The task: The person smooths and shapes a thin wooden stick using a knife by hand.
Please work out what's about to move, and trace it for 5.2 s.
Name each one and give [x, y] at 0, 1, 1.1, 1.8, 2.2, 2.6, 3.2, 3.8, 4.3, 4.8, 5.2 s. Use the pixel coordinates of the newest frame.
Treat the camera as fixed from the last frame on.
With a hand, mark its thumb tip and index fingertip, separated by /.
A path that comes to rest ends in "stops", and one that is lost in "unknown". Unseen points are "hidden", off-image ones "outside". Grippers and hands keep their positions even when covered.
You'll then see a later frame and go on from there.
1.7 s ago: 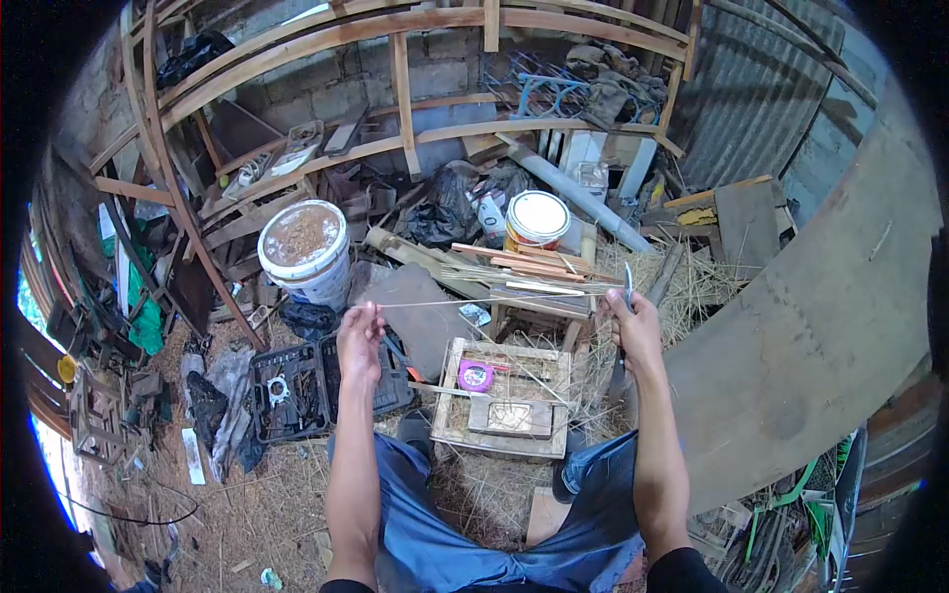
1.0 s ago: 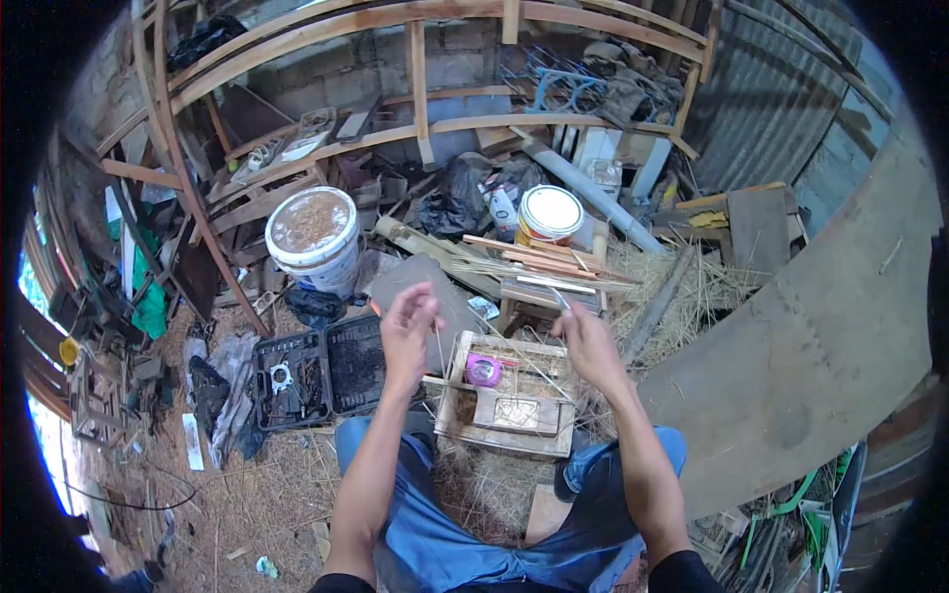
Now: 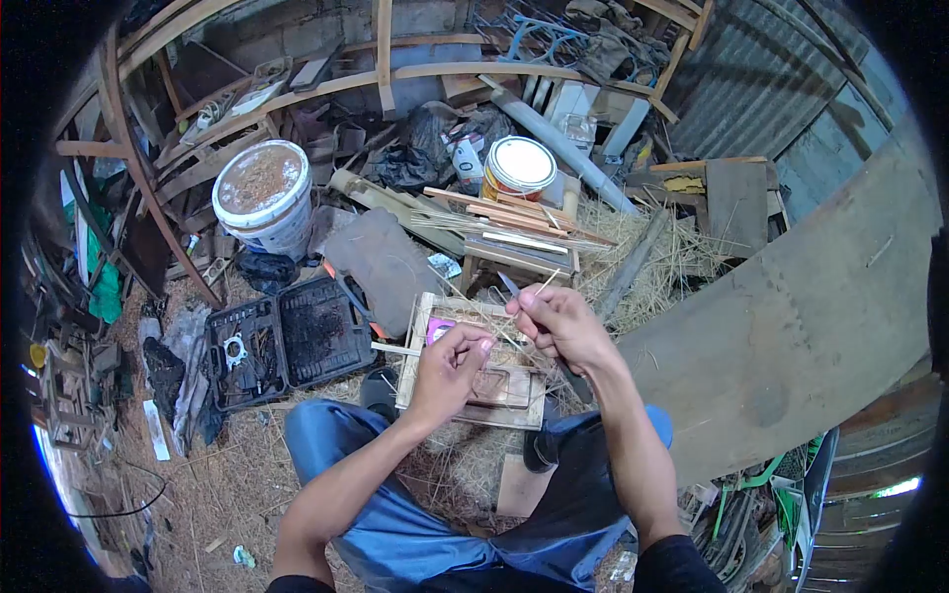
thin wooden stick: [526, 302] [491, 282] [488, 284] [529, 294] [529, 292] [393, 294] [549, 276] [538, 288] [423, 252] [539, 290] [551, 279]
knife with dark handle: [543, 332] [547, 323] [552, 317] [627, 301] [611, 281] [542, 311] [554, 314] [561, 303] [634, 286] [556, 318] [510, 348]
left hand: [487, 341]/[492, 338] [464, 325]/[474, 331] [463, 324]/[473, 330] [486, 343]/[489, 346] [470, 315]/[472, 303] [437, 283]/[442, 263] [463, 316]/[468, 308] [454, 325]/[456, 318] [388, 295]/[397, 278] [449, 338]/[456, 330] [454, 339]/[463, 328]
right hand: [523, 290]/[511, 309] [532, 272]/[516, 266] [530, 278]/[513, 270] [631, 244]/[614, 249] [600, 240]/[591, 246] [535, 273]/[519, 285] [543, 270]/[521, 274] [555, 265]/[534, 283] [640, 255]/[623, 257] [545, 278]/[528, 284] [490, 311]/[483, 326]

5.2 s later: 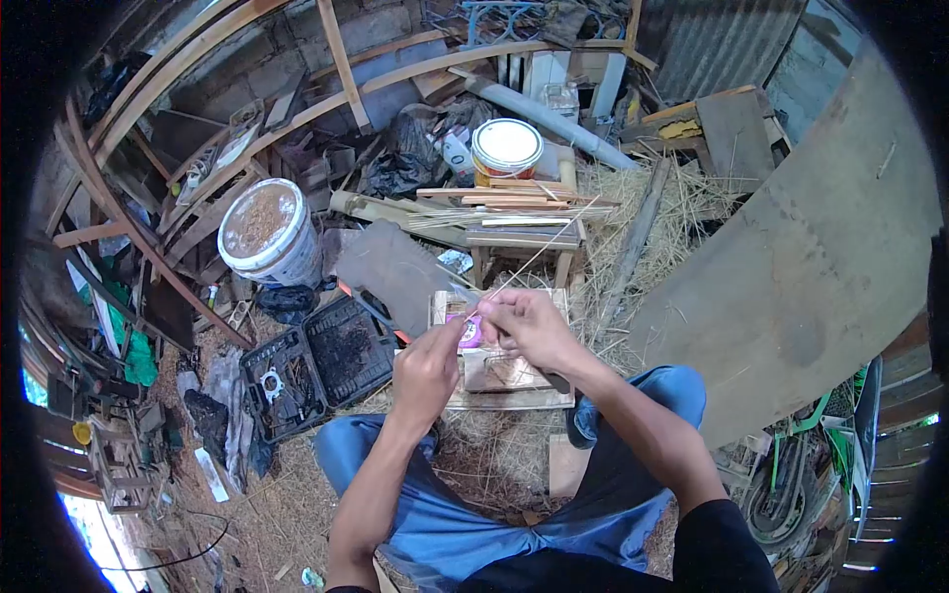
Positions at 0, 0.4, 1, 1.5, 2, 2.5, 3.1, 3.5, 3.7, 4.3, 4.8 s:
thin wooden stick: [537, 255] [521, 272] [496, 275] [527, 237] [538, 248] [508, 232] [503, 259] [516, 272] [496, 287] [470, 333] [465, 336]
knife with dark handle: [509, 332] [566, 289] [508, 328] [491, 334] [490, 318] [519, 294] [550, 291] [557, 257] [505, 310] [506, 325] [563, 273]
left hand: [453, 333]/[460, 321] [432, 341]/[440, 327] [456, 321]/[462, 314] [462, 316]/[468, 333] [461, 327]/[470, 324] [446, 323]/[458, 327] [448, 334]/[453, 323] [458, 330]/[461, 321] [463, 321]/[464, 310] [462, 345]/[463, 335] [462, 346]/[459, 338]
right hand: [481, 299]/[478, 315] [549, 244]/[537, 254] [482, 307]/[464, 294] [475, 326]/[473, 325] [482, 307]/[470, 307] [501, 288]/[499, 290] [519, 263]/[526, 269] [548, 235]/[526, 249] [487, 289]/[471, 299] [493, 313]/[473, 322] [553, 253]/[531, 255]

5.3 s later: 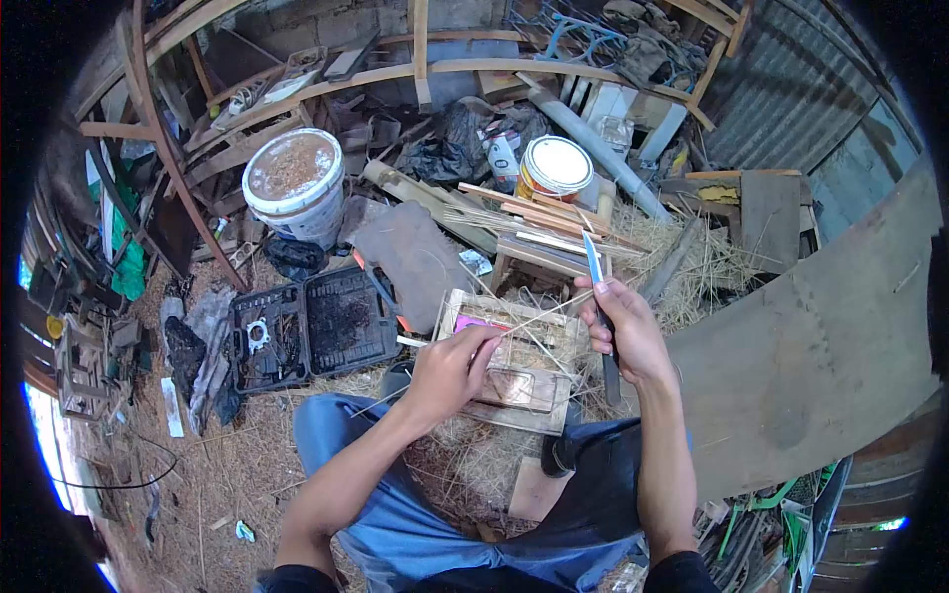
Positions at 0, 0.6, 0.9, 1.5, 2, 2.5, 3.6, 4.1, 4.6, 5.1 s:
thin wooden stick: [492, 338] [495, 325] [462, 309] [487, 321] [474, 306] [471, 333] [516, 313] [437, 317] [483, 271] [483, 175]
knife with dark handle: [602, 311] [620, 311] [651, 302] [566, 328] [586, 314] [578, 311] [567, 319] [682, 281] [571, 316] [522, 324]
left hand: [496, 343]/[497, 334] [499, 327]/[500, 320] [467, 312]/[466, 308] [486, 325]/[495, 319] [475, 309]/[473, 304] [488, 326]/[489, 319] [502, 318]/[509, 308] [444, 317]/[448, 311] [446, 252]/[444, 239] [497, 251]/[501, 238]
right hand: [600, 281]/[577, 285] [622, 276]/[601, 280] [665, 259]/[636, 262] [555, 302]/[530, 303] [587, 280]/[561, 281] [575, 280]/[551, 294] [563, 283]/[534, 296] [692, 249]/[672, 260] [551, 309]/[552, 313] [501, 299]/[499, 310]

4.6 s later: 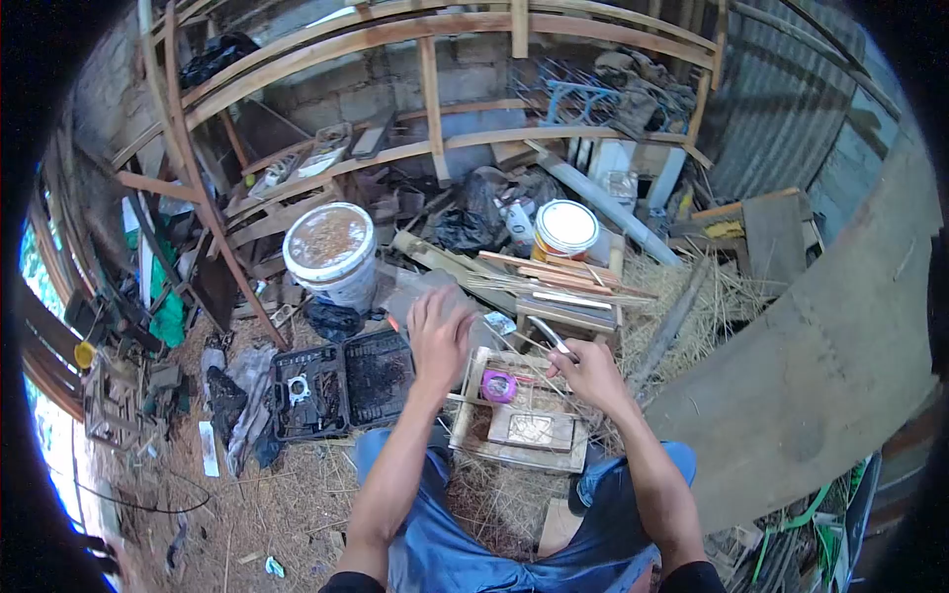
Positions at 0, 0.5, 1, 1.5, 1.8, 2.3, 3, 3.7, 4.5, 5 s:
thin wooden stick: [497, 326] [492, 249] [622, 304] [603, 338] [530, 336] [558, 336] [575, 342] [599, 313] [568, 336] [469, 234]
knife with dark handle: [572, 359] [531, 368] [544, 365] [619, 351] [684, 332] [548, 367] [661, 333] [575, 356] [617, 342] [675, 326]
left hand: [467, 312]/[465, 302] [507, 309]/[511, 299] [523, 354]/[527, 349] [491, 364]/[501, 358] [443, 352]/[451, 344] [513, 361]/[518, 362] [483, 372]/[491, 364] [498, 360]/[503, 352] [479, 363]/[483, 362] [424, 336]/[432, 338]
right hand: [555, 354]/[557, 358] [512, 348]/[512, 357] [544, 344]/[528, 334] [617, 323]/[596, 331] [686, 314]/[674, 308] [541, 345]/[525, 334] [662, 301]/[644, 310] [572, 321]/[551, 331] [614, 308]/[596, 320] [684, 291]/[665, 299]

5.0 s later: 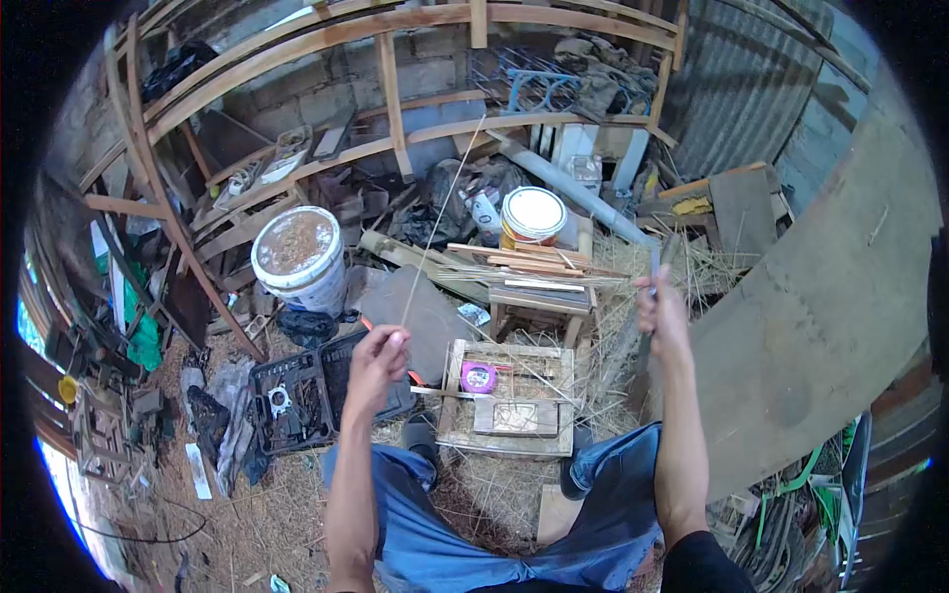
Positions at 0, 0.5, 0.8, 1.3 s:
thin wooden stick: [437, 225] [439, 264] [463, 326] [484, 321]
knife with dark handle: [651, 301] [530, 353] [540, 362] [617, 338]
left hand: [399, 332]/[407, 334] [478, 324]/[483, 319] [455, 321]/[462, 319] [350, 309]/[348, 306]
right hand: [658, 266]/[639, 275] [504, 351]/[501, 350] [520, 364]/[523, 359] [604, 313]/[605, 313]

